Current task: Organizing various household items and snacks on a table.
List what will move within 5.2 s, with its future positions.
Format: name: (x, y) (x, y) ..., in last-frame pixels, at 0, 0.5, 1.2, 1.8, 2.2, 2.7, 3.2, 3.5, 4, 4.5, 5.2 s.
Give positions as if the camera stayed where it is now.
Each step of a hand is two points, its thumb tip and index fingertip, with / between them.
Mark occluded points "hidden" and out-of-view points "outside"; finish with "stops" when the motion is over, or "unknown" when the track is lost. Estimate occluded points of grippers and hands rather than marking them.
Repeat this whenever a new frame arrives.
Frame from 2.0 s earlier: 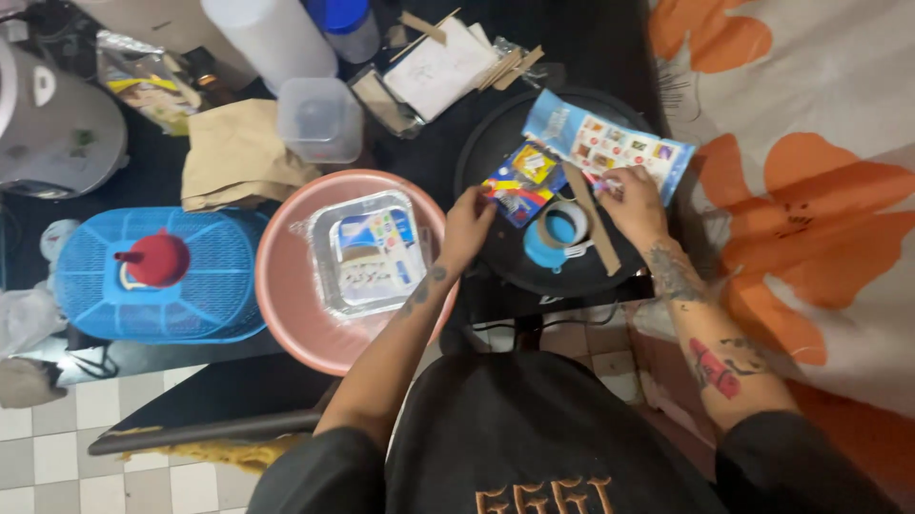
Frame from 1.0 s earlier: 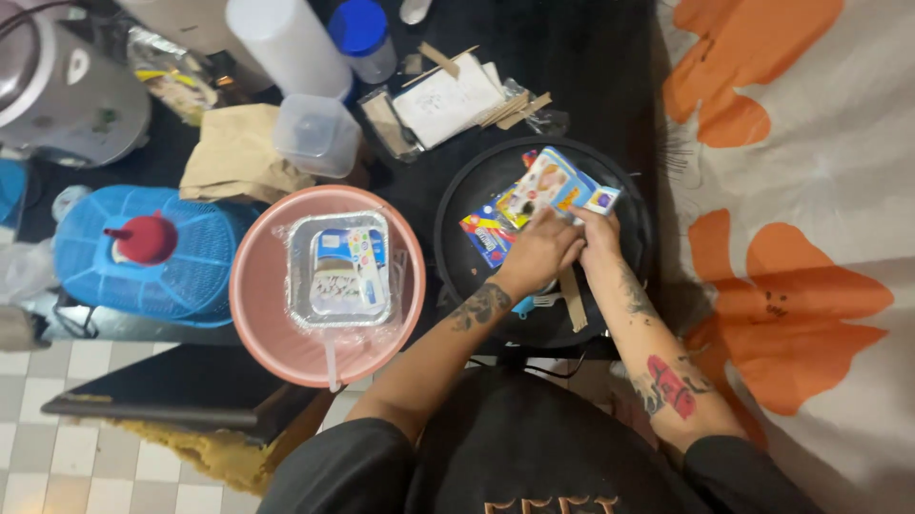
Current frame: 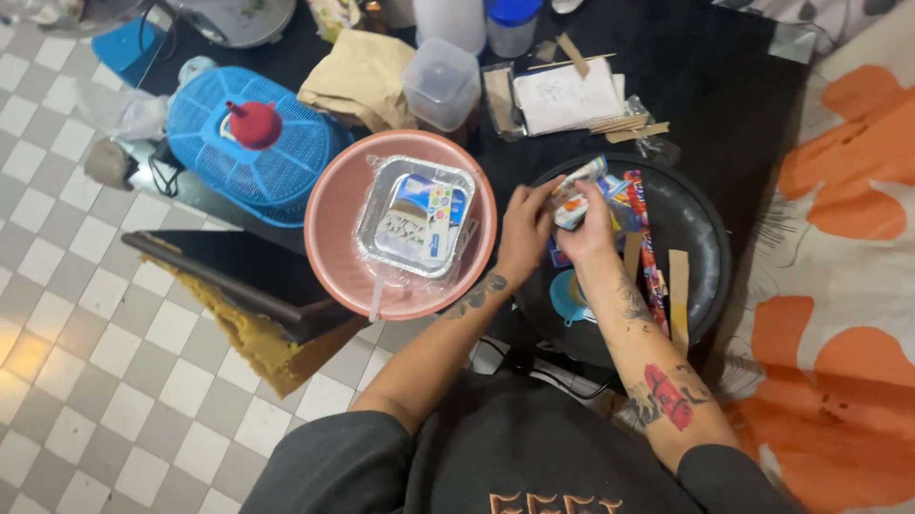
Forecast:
blue and white printed packet: (576, 193) (369, 177) outside outside outside outside outside outside outside stops
white translucent plastic bag: (122, 111) (122, 111) (122, 111) (122, 111) (122, 111) (122, 111) (115, 72) (157, 81) (147, 66) (148, 68) (147, 82)
left hand: (552, 214)/(557, 181) (495, 201)/(485, 171) (198, 228)/(197, 209) (63, 176)/(67, 163) (25, 151)/(27, 141) (15, 92)/(14, 82) (15, 28)/(10, 17) (95, 46)/(90, 36) (85, 38)/(74, 20) (90, 45)/(87, 29) (78, 51)/(78, 33)
right hand: (578, 181)/(571, 176) (529, 148)/(504, 148) (246, 214)/(256, 198) (117, 162)/(127, 148) (76, 142)/(83, 130) (90, 79)/(96, 73) (140, 68)/(142, 60) (166, 64)/(167, 63) (140, 40)/(148, 41) (119, 36)/(126, 26) (114, 69)/(135, 58)

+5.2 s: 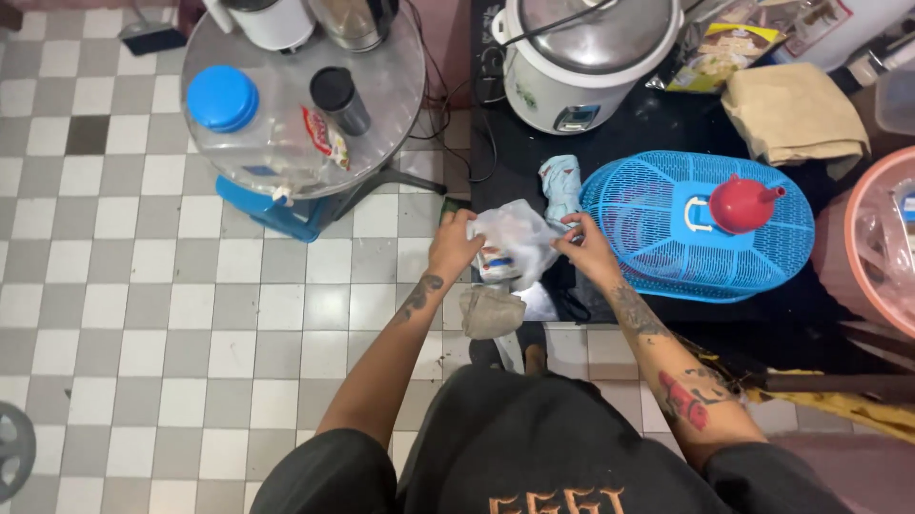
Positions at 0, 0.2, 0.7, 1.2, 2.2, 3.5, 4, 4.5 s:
white translucent plastic bag: (515, 243) (518, 254) (530, 283) stops
left hand: (482, 238)/(474, 217) (500, 234)/(493, 214) (688, 284)/(686, 266) outside outside outside outside outside
right hand: (551, 244)/(563, 222) (578, 246)/(586, 229) (801, 306)/(812, 288) outside outside outside outside outside

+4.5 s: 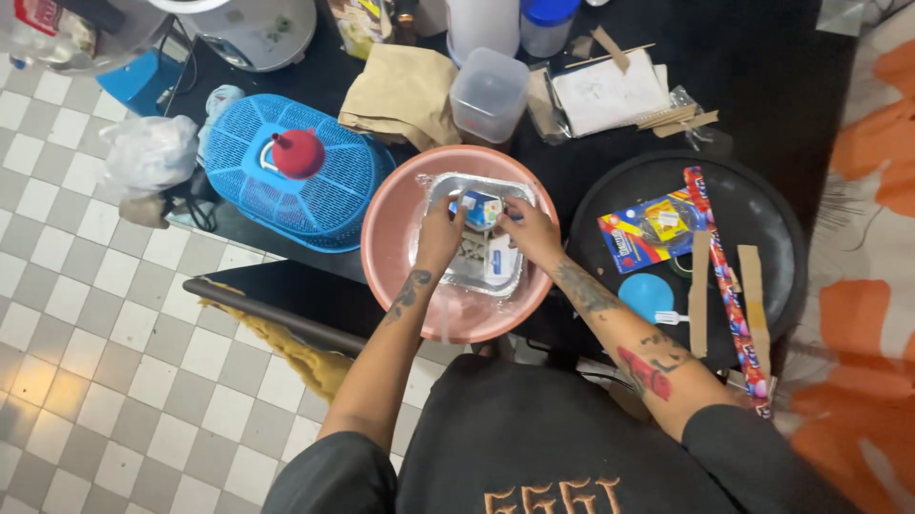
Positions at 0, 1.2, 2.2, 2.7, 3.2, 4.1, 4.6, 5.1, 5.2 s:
brown packing tape roll: (482, 213) (453, 207) hidden hidden hidden hidden hidden hidden hidden
colorful blister card pack: (652, 230) (626, 224) (478, 236) (493, 242) stops
dark green tape roll: (683, 261) (683, 261) (683, 261) (683, 261) (683, 261) (683, 261) (702, 265) (700, 232) (692, 226)
long red printed wrapper strip: (726, 286) (726, 286) (726, 286) (726, 286) (726, 286) (844, 286) (870, 318) (853, 304) (823, 295)
plain cardboard strip: (699, 293) (699, 293) (699, 293) (699, 293) (716, 265) (791, 299) (811, 296) (801, 281) (778, 273)
cardboard strip with yellow patch: (753, 307) (753, 307) (753, 307) (752, 256) (781, 271) hidden hidden (875, 217) (850, 209)
left hand: (465, 208)/(458, 200) (637, 213)/(607, 190) (479, 202)/(453, 173) (647, 221)/(651, 204) (708, 219)/(695, 217) (759, 217)/(757, 211) (738, 294)/(770, 254) (756, 256)/(753, 220) (743, 251)/(738, 215)
right hand: (499, 218)/(504, 200) (660, 219)/(659, 209) (517, 224)/(531, 202) (737, 254)/(756, 239) (776, 295)/(782, 291) (758, 266)/(766, 251) (790, 270)/(792, 271) (785, 250)/(779, 257) (768, 240)/(758, 249)

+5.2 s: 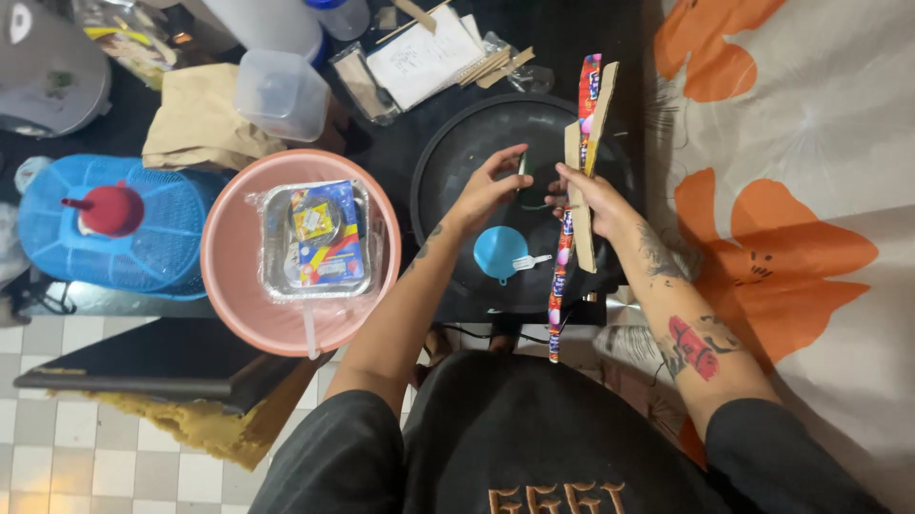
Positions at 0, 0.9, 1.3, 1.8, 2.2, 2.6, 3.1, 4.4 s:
dark green tape roll: (522, 168) (343, 190) (305, 198) (274, 193) stops
long red printed wrapper strip: (572, 208) (409, 212) (401, 210) (505, 206) (565, 258) (583, 236) (576, 212) (300, 249)
plain cardboard strip: (579, 197) (399, 203) (392, 200) (498, 198) (559, 243) (572, 221) (568, 205) (270, 251)
cardboard strip with yellow patch: (600, 119) (366, 129) (360, 127) (485, 117) hidden hidden hidden (169, 202)
round blue lid: (500, 251) (500, 251) (500, 251) (500, 251) (497, 244) (495, 220) (517, 225) (314, 238)
small white plastic piece: (529, 261) (529, 261) (529, 261) (529, 261) (529, 261) (529, 261) (534, 221) (308, 199)
small cardboard scrap: (566, 222) (566, 222) (566, 222) (566, 222) (566, 222) (549, 217) (555, 214) (284, 226)
left hand: (527, 182)/(525, 148) (338, 204)/(313, 169) (297, 205)/(280, 192) (412, 241)/(418, 217) (475, 252)/(481, 221) (487, 223)/(488, 215) (522, 237)/(519, 224) (220, 253)/(236, 242)
right hand: (562, 167)/(563, 178) (371, 181)/(368, 185) (366, 177)/(371, 183) (475, 168)/(479, 170) (531, 230)/(538, 220) (551, 216)/(559, 207) (552, 214)/(559, 209) (247, 235)/(255, 232)

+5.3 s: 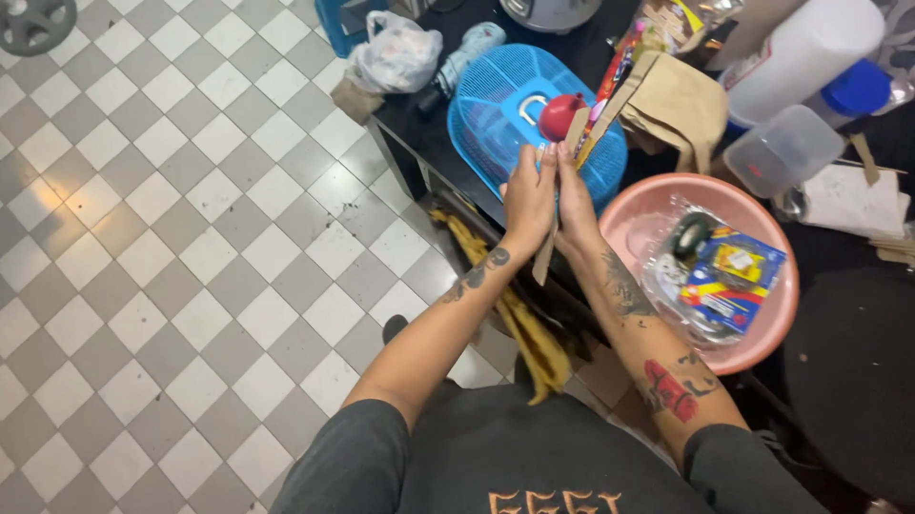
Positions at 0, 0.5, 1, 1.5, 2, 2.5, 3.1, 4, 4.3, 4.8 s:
white translucent plastic bag: (395, 54) (395, 54) (395, 54) (395, 54) (395, 54) (395, 54) (395, 54) (395, 54) (385, 1) outside
long red printed wrapper strip: (608, 83) (427, 29) (341, 83) outside outside outside outside outside (362, 9) hidden
plain cardboard strip: (559, 200) (396, 99) (355, 51) (337, 26) (320, 8) hidden hidden hidden hidden hidden
cardboard strip with yellow patch: (612, 111) (430, 32) outside outside outside outside outside outside hidden hidden
round blue lid: hidden hidden (309, 42) (305, 18) outside hidden hidden hidden hidden hidden
left hand: (554, 151)/(547, 161) (394, 67)/(392, 52) (292, 68)/(285, 35) outside outside outside outside outside/(331, 2) (344, 6)/outside (428, 25)/(434, 36)
right hand: (565, 150)/(543, 154) (374, 57)/(392, 65) (341, 7)/(351, 19) outside/(332, 8) outside outside outside (346, 27)/(361, 35) (380, 17)/(383, 23) outside

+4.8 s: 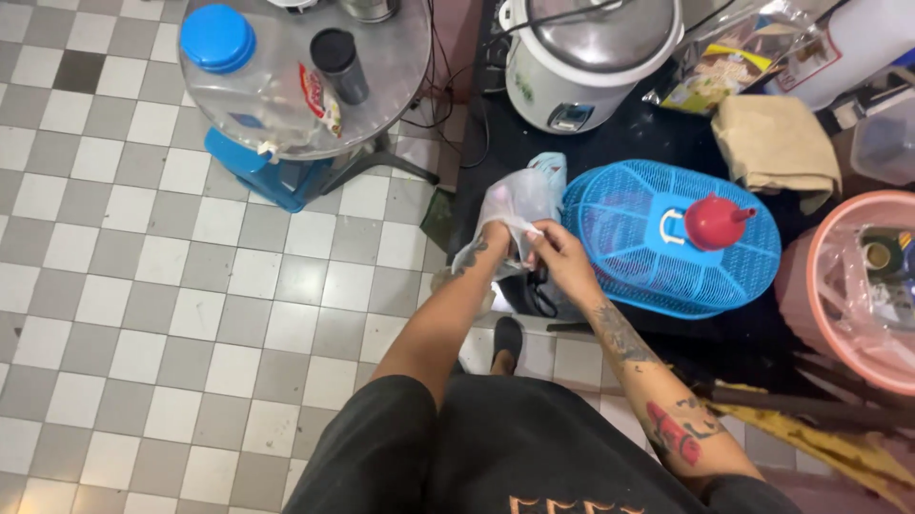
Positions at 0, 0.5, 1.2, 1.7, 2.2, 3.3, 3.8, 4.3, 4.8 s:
white translucent plastic bag: (518, 207) (502, 216) (499, 233) (495, 236) (496, 232) hidden hidden hidden hidden
round blue lid: hidden (515, 218) (489, 220) (489, 220) (489, 220) hidden hidden hidden hidden
left hand: (526, 211)/(523, 211) (523, 225)/(512, 233) (458, 227)/(457, 241) (455, 228)/(448, 216) (423, 227)/(436, 224) outside outside outside outside
right hand: (532, 234)/(526, 233) (557, 219)/(556, 221) (553, 207)/(550, 222) (550, 218)/(545, 205) (549, 220)/(538, 216) (187, 405)/(183, 402) (73, 466)/(75, 466) outside outside

